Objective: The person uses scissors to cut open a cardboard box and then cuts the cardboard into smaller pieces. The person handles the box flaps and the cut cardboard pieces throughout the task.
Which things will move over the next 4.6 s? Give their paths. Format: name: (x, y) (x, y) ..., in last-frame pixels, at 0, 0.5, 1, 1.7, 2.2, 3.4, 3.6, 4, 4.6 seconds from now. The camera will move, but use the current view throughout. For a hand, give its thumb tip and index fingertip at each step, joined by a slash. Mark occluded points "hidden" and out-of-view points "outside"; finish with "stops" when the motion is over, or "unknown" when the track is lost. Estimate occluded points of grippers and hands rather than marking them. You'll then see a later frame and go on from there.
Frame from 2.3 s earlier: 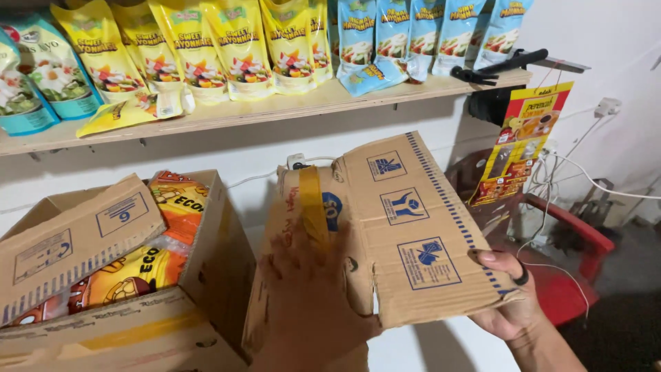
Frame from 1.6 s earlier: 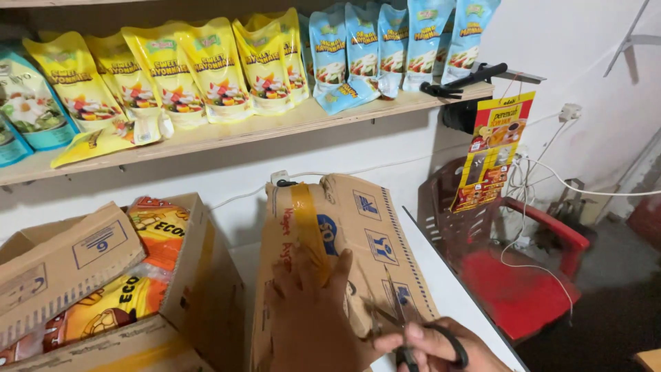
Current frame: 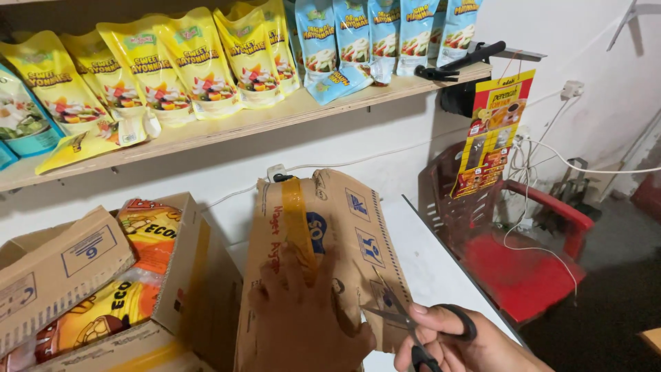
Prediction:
black-handled scissors: (410, 324) (389, 306) (372, 305) (332, 311) (346, 305) (353, 281) (358, 265) (356, 256) (355, 256)
empty cardboard box with yellow tape and red writing: hidden hidden (288, 268) (254, 273) (268, 269) (285, 268) stops
right hand: (416, 305)/(418, 350) (394, 287)/(394, 337) (375, 289)/(360, 326) (331, 325)/(327, 314) (342, 309)/(340, 312) (339, 274)/(365, 287) (342, 267)/(371, 280) (338, 256)/(369, 269) (333, 253)/(363, 259)

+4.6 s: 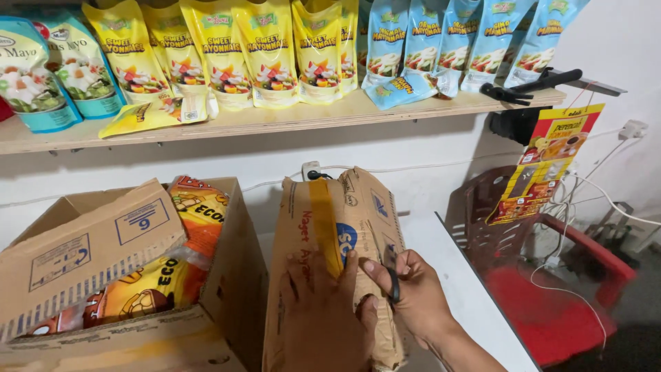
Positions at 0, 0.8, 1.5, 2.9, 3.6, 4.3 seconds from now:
black-handled scissors: (389, 270) (390, 259) (393, 246) (380, 242) (371, 246) (374, 238)
left hand: (372, 302)/(347, 247) (376, 311)/(353, 256) (383, 322)/(362, 260) (344, 218)/(328, 191) (340, 218)/(304, 189) (346, 214)/(311, 192)
right hand: (368, 263)/(396, 274) (370, 245)/(386, 252) (376, 237)/(390, 247) (362, 236)/(382, 243) (356, 234)/(370, 255) (358, 232)/(379, 245)

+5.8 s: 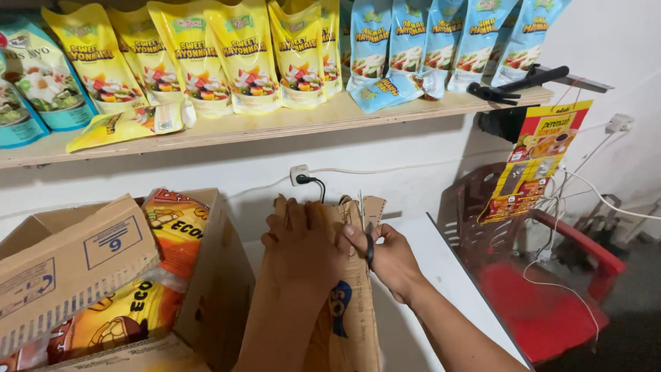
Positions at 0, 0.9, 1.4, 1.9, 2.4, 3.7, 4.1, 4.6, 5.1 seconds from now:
black-handled scissors: (366, 231) (418, 280) (424, 301) (512, 235) (480, 204) (262, 203) (269, 201) (268, 194) (241, 196)
empty cardboard box with yellow tape and red writing: (318, 289) (339, 281) (330, 276) (359, 295) (399, 351) (200, 322) stops
cardboard flap with three blue handling symbols: (374, 222) (374, 222) (374, 222) (452, 241) (357, 230) (90, 136) (94, 159) (82, 165) (49, 201)
cardboard flap with snowflake and number 6: (52, 269) (52, 269) (52, 269) (52, 269) (52, 269) (108, 243) (123, 222) (88, 231) (92, 253)
left hand: (341, 234)/(307, 204) (389, 260)/(322, 193) (382, 270)/(318, 197) (340, 217)/(309, 186) (302, 213)/(320, 216) (73, 252)/(4, 231) (119, 219)/(118, 191) (191, 244)/(200, 203) (206, 242)/(202, 224)
right hand: (347, 232)/(371, 247) (389, 286)/(424, 279) (410, 312)/(432, 307) (487, 238)/(510, 233) (433, 225)/(477, 205) (258, 186)/(262, 190) (256, 186)/(269, 184) (249, 183)/(267, 178) (220, 185)/(242, 173)

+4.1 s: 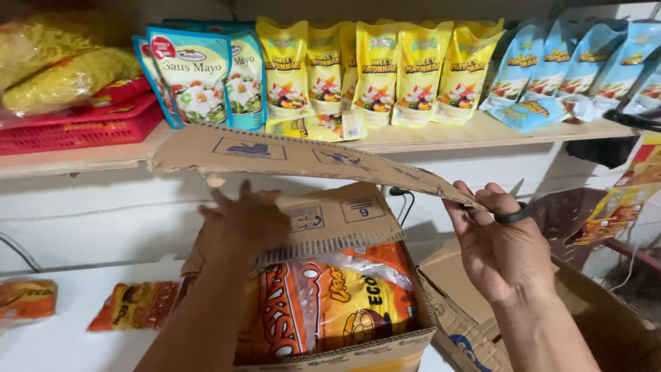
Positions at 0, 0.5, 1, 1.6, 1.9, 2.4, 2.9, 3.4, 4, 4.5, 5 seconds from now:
black-handled scissors: (500, 208) (511, 201) (495, 201) (476, 208) (491, 210) (436, 214) (396, 223) (450, 196) (395, 195) (386, 205) (399, 238)
cardboard flap with three blue handling symbols: (325, 160) (321, 165) (296, 197) (273, 223) (294, 220) (322, 189) (330, 271) (338, 229) (333, 262) (329, 271) (314, 283)
cardboard flap with snowflake and number 6: (299, 222) (296, 229) (289, 251) (298, 225) (302, 212) stops
left hand: (294, 219)/(282, 193) (388, 246)/(367, 207) (389, 245)/(354, 228) (326, 226)/(330, 227) (211, 248)/(243, 250) (214, 234)/(235, 224) (213, 182)/(261, 182) (175, 191)/(204, 186) (185, 243)/(171, 250) (302, 251)/(268, 228) (314, 277)/(277, 227)
right hand: (489, 193)/(491, 192) (493, 190)/(497, 186) (479, 191)/(482, 180) (453, 209)/(459, 193) (467, 210)/(475, 196) (426, 205)/(419, 207) (390, 264)/(377, 242) (433, 223)/(426, 216) (382, 211)/(391, 204) (370, 228)/(372, 201) (372, 262)/(404, 227)

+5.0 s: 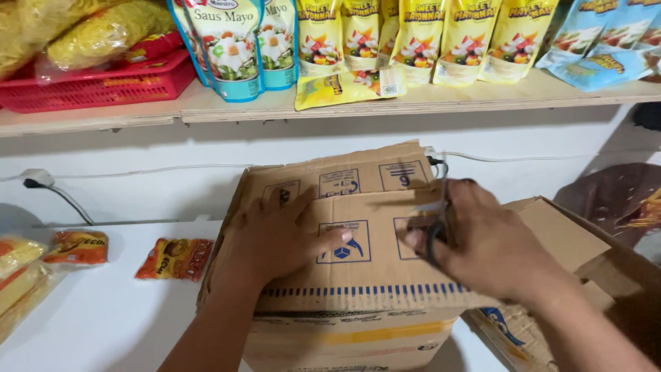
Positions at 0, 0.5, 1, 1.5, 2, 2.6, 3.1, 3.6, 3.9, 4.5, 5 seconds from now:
black-handled scissors: (442, 208) (434, 208) (485, 193) (491, 230) (482, 224) (473, 229) (504, 290) (485, 320) (482, 324) (485, 331) (531, 359)
cardboard flap with three blue handling symbols: (349, 248) (345, 250) (345, 250) (348, 253) (349, 249) (338, 254) (337, 256) (335, 256) (334, 257) (343, 253) (406, 294)
left hand: (350, 242)/(310, 191) (361, 240)/(340, 185) (441, 254)/(416, 191) (431, 245)/(410, 188) (318, 219)/(252, 200) (414, 234)/(401, 189) (451, 265)/(412, 186) (451, 267)/(414, 189) (452, 266)/(416, 189) (441, 240)/(403, 168) (527, 222)/(473, 213)
right hand: (411, 231)/(447, 197) (402, 235)/(421, 201) (464, 197)/(459, 201) (465, 237)/(470, 228) (469, 227)/(476, 225) (453, 233)/(463, 226) (487, 291)/(484, 304) (466, 331)/(467, 337) (459, 328)/(467, 334) (460, 336)/(470, 343) outside

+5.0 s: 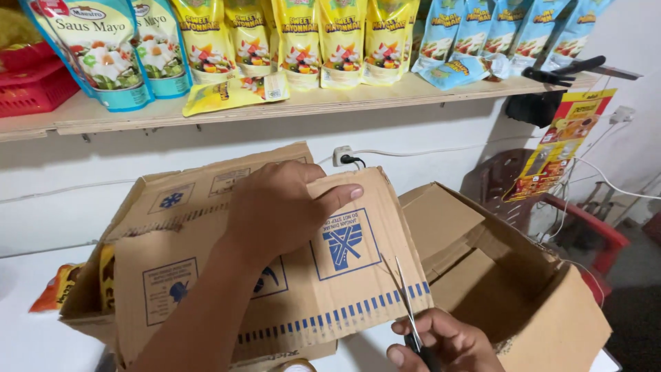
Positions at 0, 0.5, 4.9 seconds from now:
black-handled scissors: (411, 318) (471, 348) outside
cardboard flap with three blue handling symbols: (271, 271) (350, 322) (409, 331)
left hand: (359, 195)/(330, 195) (422, 219)/(381, 244) (427, 247)/(403, 278)
right hand: (400, 355)/(407, 338) (453, 371)/(452, 354) outside

